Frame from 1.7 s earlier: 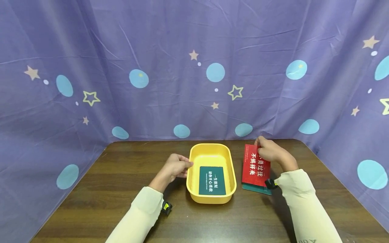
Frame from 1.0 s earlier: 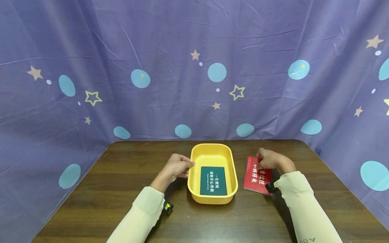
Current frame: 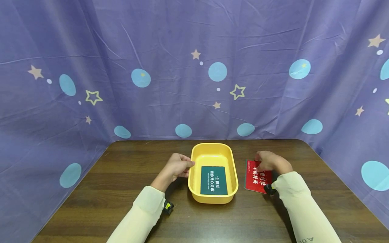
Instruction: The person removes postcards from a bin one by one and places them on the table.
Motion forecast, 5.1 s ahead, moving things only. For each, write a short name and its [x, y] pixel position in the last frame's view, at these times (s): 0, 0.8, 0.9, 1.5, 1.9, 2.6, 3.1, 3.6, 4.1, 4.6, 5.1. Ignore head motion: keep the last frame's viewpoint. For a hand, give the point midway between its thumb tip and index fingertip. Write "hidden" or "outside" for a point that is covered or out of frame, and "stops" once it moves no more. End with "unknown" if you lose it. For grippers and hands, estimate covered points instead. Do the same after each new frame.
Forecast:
green postcard with two lines of large characters: [214, 180] [214, 180] [214, 180] [214, 180] [214, 180] [213, 180] [213, 180] [213, 179] [213, 176] [214, 171] [220, 161]
right hand: [253, 166] [230, 146] [225, 145] [206, 159] [205, 166] [204, 175] [205, 175] [204, 174] [204, 167] [208, 157] [217, 144]

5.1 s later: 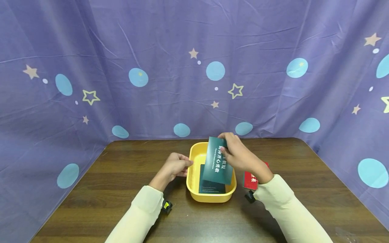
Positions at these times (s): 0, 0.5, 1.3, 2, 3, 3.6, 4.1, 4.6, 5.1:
green postcard with two lines of large characters: [218, 161] [236, 151] [259, 159] [258, 171] stops
right hand: [215, 143] [235, 133] [255, 143] [252, 157] [249, 164] [247, 160] [233, 145] [215, 147] [206, 159]

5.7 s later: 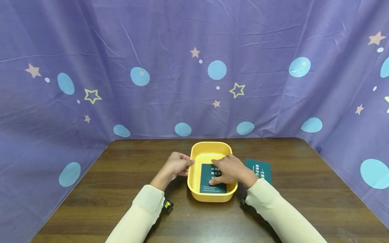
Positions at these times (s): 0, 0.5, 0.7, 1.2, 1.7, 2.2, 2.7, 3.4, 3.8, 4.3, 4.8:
green postcard with three lines of text: [213, 178] [214, 178] [214, 178] [214, 177] [213, 174] [215, 166] [226, 155] [249, 151] [260, 158] [260, 170] [259, 173]
right hand: [206, 172] [207, 174] [207, 174] [207, 173] [209, 162] [213, 149] [227, 136] [250, 133] [259, 140] [256, 153] [251, 160]

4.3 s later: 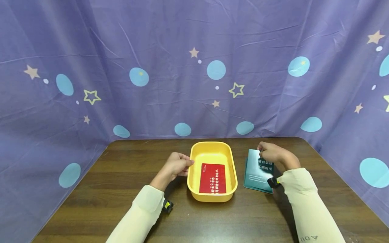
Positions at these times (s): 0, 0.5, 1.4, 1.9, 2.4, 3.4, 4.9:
green postcard with three lines of text: [260, 170] [258, 173] [257, 177] [253, 179] stops
right hand: [255, 153] [250, 160] [249, 164] [236, 146] [216, 148] [204, 171] [205, 164]

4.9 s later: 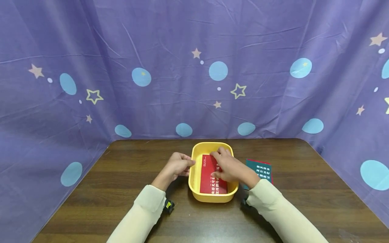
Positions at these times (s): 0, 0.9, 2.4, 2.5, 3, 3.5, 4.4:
red postcard with small white text: [214, 174] [215, 165] [263, 160] [262, 163] [261, 172] [260, 174] [260, 176]
right hand: [206, 165] [217, 149] [262, 142] [261, 144] [256, 153] [252, 163] [250, 166]

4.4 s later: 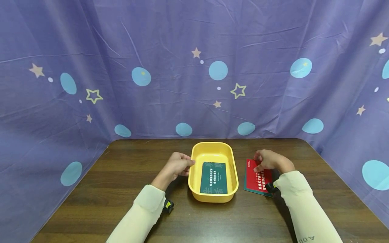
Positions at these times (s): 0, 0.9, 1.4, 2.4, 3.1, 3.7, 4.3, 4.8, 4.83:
green postcard with patterned corners: [214, 178] [214, 178] [214, 178] [213, 178] [214, 178] [213, 176] [212, 171] [218, 162] [219, 161]
right hand: [250, 166] [231, 147] [212, 152] [206, 175] [206, 175] [206, 171] [210, 156] [219, 143] [220, 142]

